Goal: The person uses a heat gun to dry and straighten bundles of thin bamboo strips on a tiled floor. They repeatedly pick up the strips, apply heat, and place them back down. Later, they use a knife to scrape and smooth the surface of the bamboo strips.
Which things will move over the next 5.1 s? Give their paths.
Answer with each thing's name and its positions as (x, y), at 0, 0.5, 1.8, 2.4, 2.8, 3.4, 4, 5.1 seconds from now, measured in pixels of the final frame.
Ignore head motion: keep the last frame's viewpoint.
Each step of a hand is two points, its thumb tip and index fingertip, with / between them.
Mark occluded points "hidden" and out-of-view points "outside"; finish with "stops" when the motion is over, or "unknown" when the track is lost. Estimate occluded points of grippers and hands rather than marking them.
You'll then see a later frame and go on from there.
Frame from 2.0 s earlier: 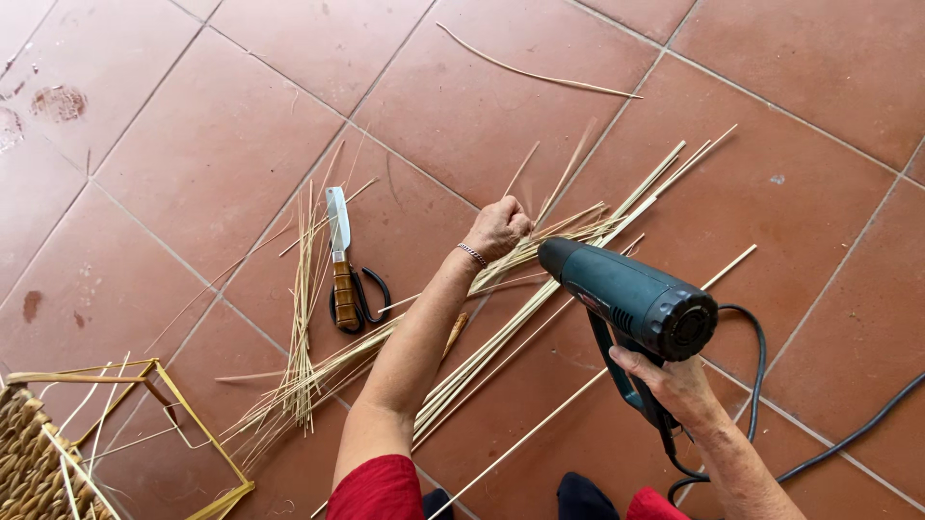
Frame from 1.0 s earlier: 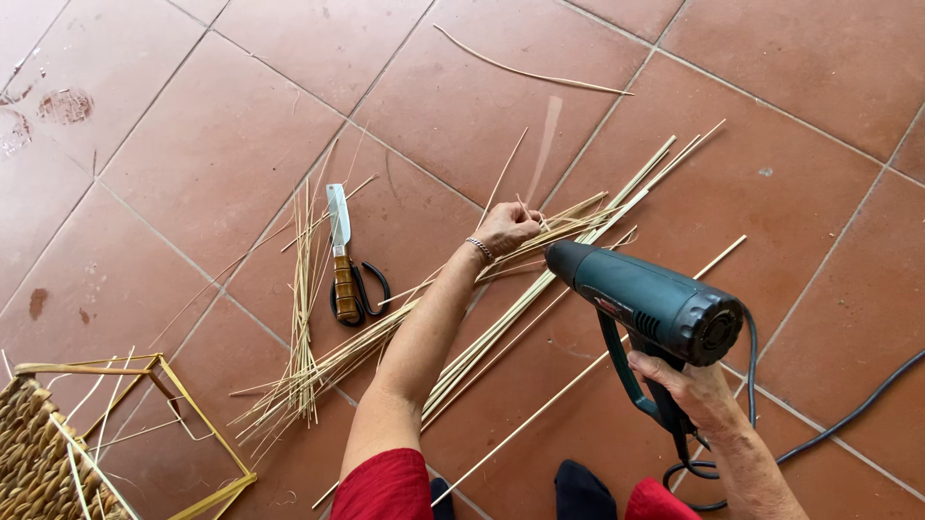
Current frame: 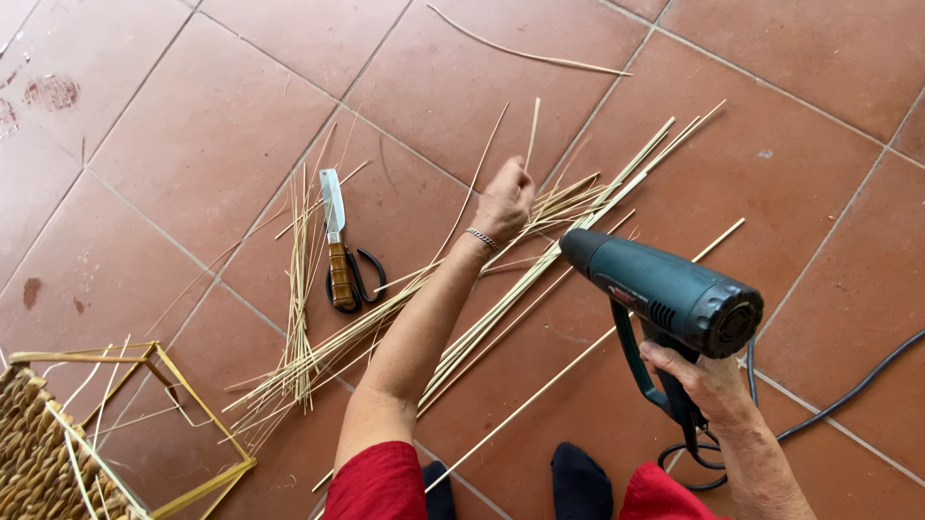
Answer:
teal heat gun: (665, 292) (590, 307) (638, 297) (655, 299) (622, 309) (573, 307) (588, 287) (683, 277)
bundle of long thin bamboo strips: (431, 282) (436, 271) (322, 205) (367, 114) (421, 131) (464, 246) (420, 276) (363, 198)
left hand: (526, 183)/(529, 178) (459, 288)/(425, 242) (223, 68)/(219, 59) (395, 153)/(387, 123) (427, 166)/(427, 153) (438, 262)/(436, 267) (398, 285)/(399, 287) (361, 216)/(361, 202)
right hand: (648, 351)/(657, 333) (586, 368)/(588, 341) (625, 361)/(629, 338) (630, 369)/(637, 341) (611, 378)/(615, 359) (573, 370)/(579, 326) (581, 354)/(583, 323) (649, 341)/(660, 311)

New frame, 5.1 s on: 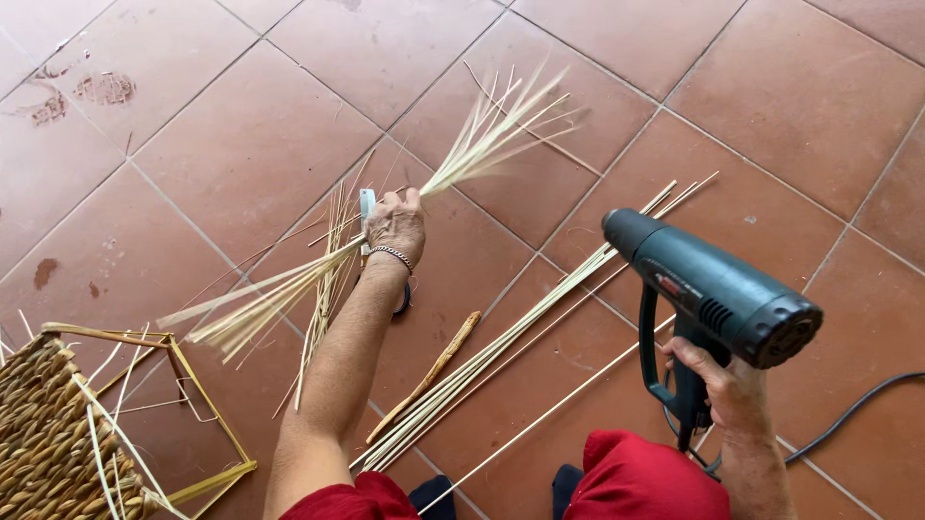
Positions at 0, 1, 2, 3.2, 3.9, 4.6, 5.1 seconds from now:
teal heat gun: (708, 289) (672, 292) (540, 259) (600, 221) (626, 226) (607, 216) (545, 254)
bundle of long thin bamboo strips: (412, 199) (492, 183) (391, 273) (403, 289) (435, 275) (430, 265) (442, 271)
left hand: (408, 216)/(409, 203) (462, 224)/(463, 215) (406, 280)/(419, 286) (414, 300)/(417, 292) (417, 294)/(423, 291) (416, 286)/(422, 291) (433, 288)/(443, 276)
right hand: (677, 343)/(685, 318) (660, 349)/(663, 337) (550, 321)/(548, 303) (585, 283)/(587, 260) (603, 279)/(609, 263) (586, 270)/(590, 253) (547, 310)/(545, 296)

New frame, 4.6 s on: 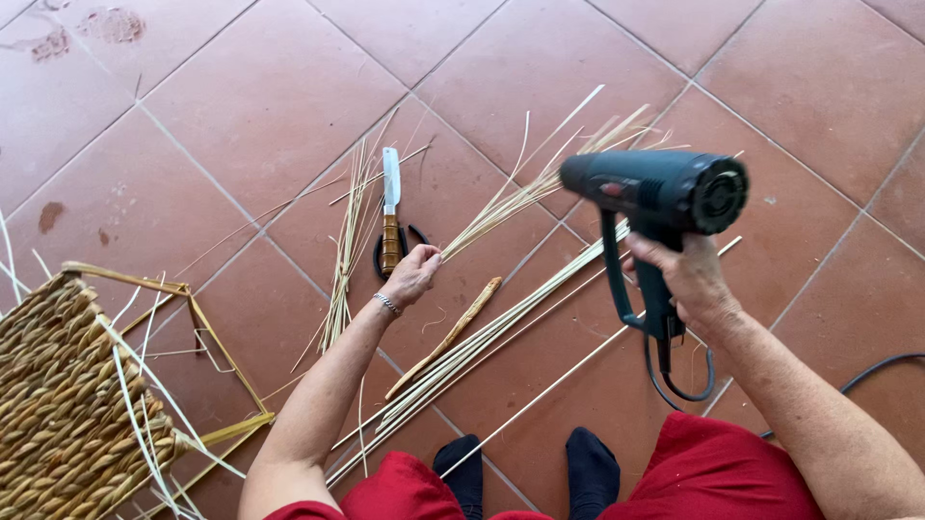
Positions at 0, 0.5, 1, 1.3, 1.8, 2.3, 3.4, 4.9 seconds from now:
teal heat gun: (658, 192) (593, 226) (571, 240) (558, 241) (553, 242) (518, 282) (582, 237) (549, 241)
bundle of long thin bamboo strips: (477, 228) (485, 236) (521, 221) (512, 219) (514, 218) (528, 194) (540, 157) (515, 171)
left hand: (440, 255)/(444, 260) (455, 258)/(466, 247) (467, 265)/(471, 229) (411, 281)/(396, 278) (406, 316)/(401, 301) (431, 284)/(430, 279) (455, 260)/(451, 255) (344, 259)/(339, 253)
right hand: (632, 244)/(635, 228) (591, 280)/(587, 267) (574, 288)/(570, 275) (563, 290)/(556, 273) (555, 291)/(555, 284) (538, 330)/(533, 314) (584, 285)/(582, 275) (553, 292)/(555, 286)

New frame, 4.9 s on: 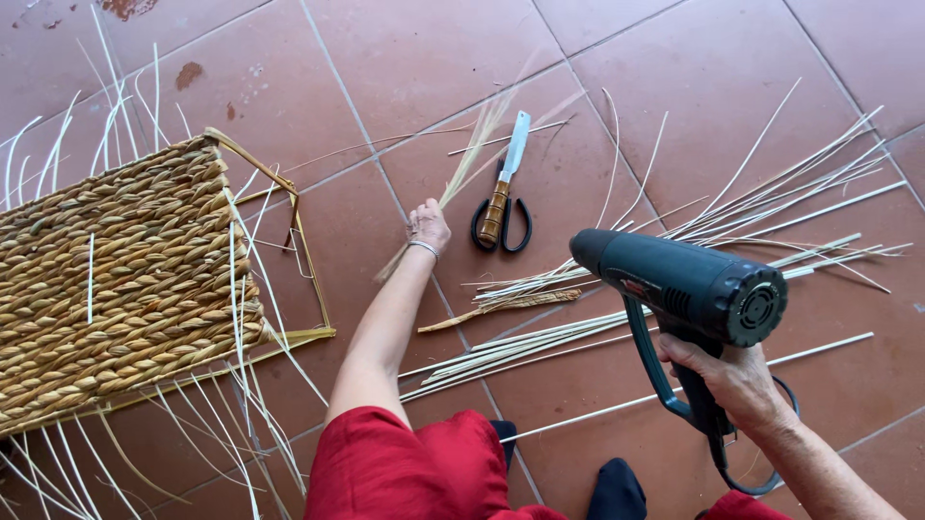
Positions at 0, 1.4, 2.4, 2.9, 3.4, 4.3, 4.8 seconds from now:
teal heat gun: (682, 287) (781, 290) (711, 299) (683, 304) (683, 291) (726, 283) (758, 277)
bundle of short thin bamboo strips: (451, 191) (615, 251) (605, 248) (594, 246) (595, 234) (576, 225) (573, 227)
left hand: (437, 214)/(434, 206) (561, 273)/(559, 278) (562, 286)/(576, 279) (555, 268)/(555, 270) (555, 263)/(554, 266) (519, 253)/(518, 249) (552, 277)/(545, 263)
right hand: (666, 343)/(666, 335) (738, 335)/(742, 316) (702, 355)/(698, 337) (677, 362)/(675, 350) (676, 348)/(674, 333) (692, 334)/(697, 319) (717, 316)/(723, 308)

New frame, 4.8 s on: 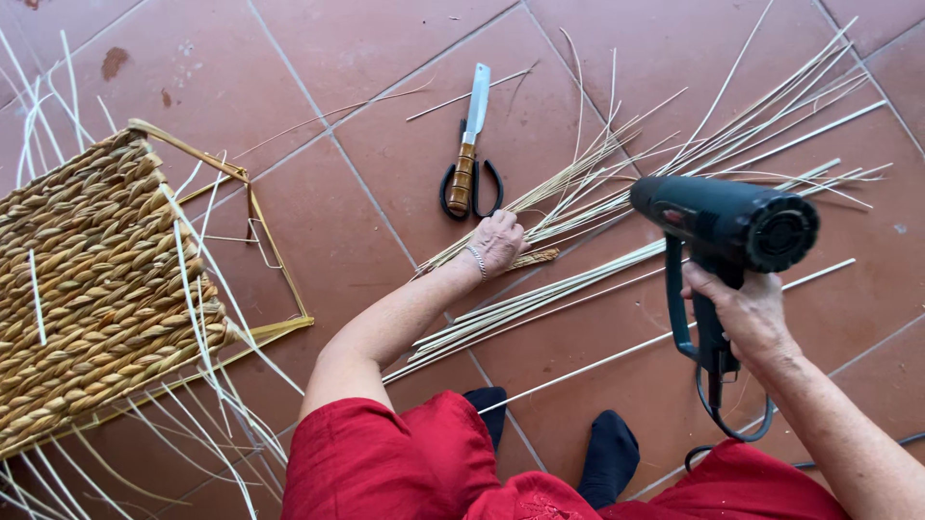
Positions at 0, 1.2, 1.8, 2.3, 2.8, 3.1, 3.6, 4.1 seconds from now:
teal heat gun: (723, 224) (696, 260) (669, 272) (661, 257) (718, 246) (692, 296) (749, 284) (869, 270)
bundle of long thin bamboo strips: (665, 173) (661, 172) (622, 189) (604, 190) stops
bundle of short thin bamboo strips: (535, 195) (515, 214) stops
bundle of thick bamboo strips: (607, 270) (607, 270) (607, 270) (607, 270) (607, 270) (597, 287) (622, 279) (660, 259)
single long straight bamboo strip: (643, 345) (643, 345) (643, 345) (643, 345) (643, 345) (643, 345) (645, 352) (650, 234)
dried brown reed piece: (523, 260) (523, 260) (523, 260) (455, 260) (411, 217) stops
left hand: (523, 247)/(514, 234) (529, 240)/(521, 244) (482, 293)/(479, 290) (431, 265)/(441, 259) (490, 289)/(481, 281) (506, 314)/(505, 304) (529, 399)/(524, 380) (509, 303)/(509, 302)
right hand: (686, 269)/(692, 260) (674, 315)/(680, 293) (659, 336)/(659, 300) (643, 321)/(647, 294) (680, 302)/(689, 276) (678, 362)/(680, 325) (711, 341)/(721, 318) (797, 317)/(824, 295)

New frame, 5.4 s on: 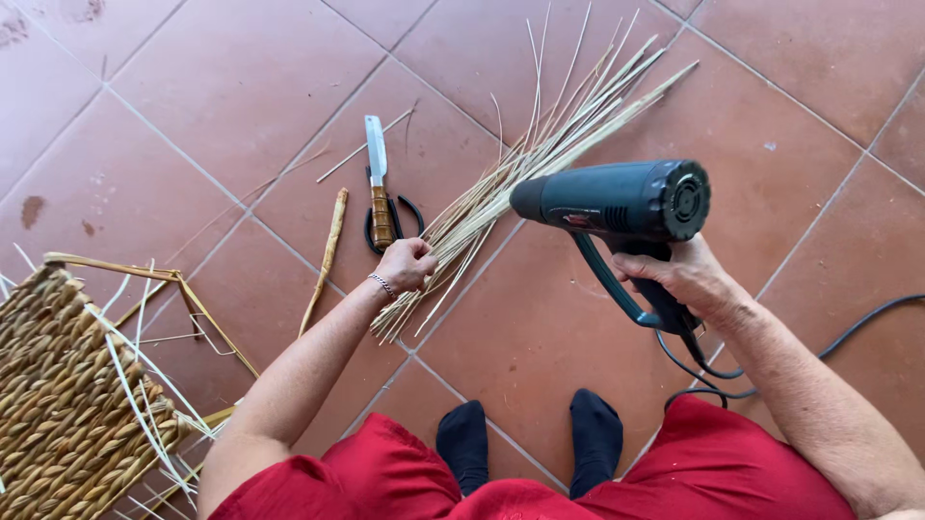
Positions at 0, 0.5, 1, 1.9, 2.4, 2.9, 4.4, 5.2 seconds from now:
teal heat gun: (614, 204) (672, 182) (677, 193) (570, 236) (538, 252) (545, 252) (596, 215) (591, 202)
bundle of long thin bamboo strips: (513, 173) (513, 173) (513, 173) (513, 173) (485, 183) (521, 188) (512, 175) (498, 173)
bundle of thick bamboo strips: (528, 181) (570, 182) (627, 202) (591, 219) stops
left hand: (433, 259)/(432, 263) (424, 280)/(423, 283) (493, 306)/(494, 295) (479, 263)/(465, 242) (430, 265)/(415, 247) (430, 254)/(432, 238) (443, 259)/(442, 241) (407, 269)/(403, 261)
right hand: (619, 260)/(620, 244) (644, 233)/(653, 208) (648, 252)/(659, 227) (577, 293)/(572, 262) (549, 303)/(543, 265) (558, 307)/(552, 277) (612, 263)/(594, 246) (619, 237)/(585, 236)

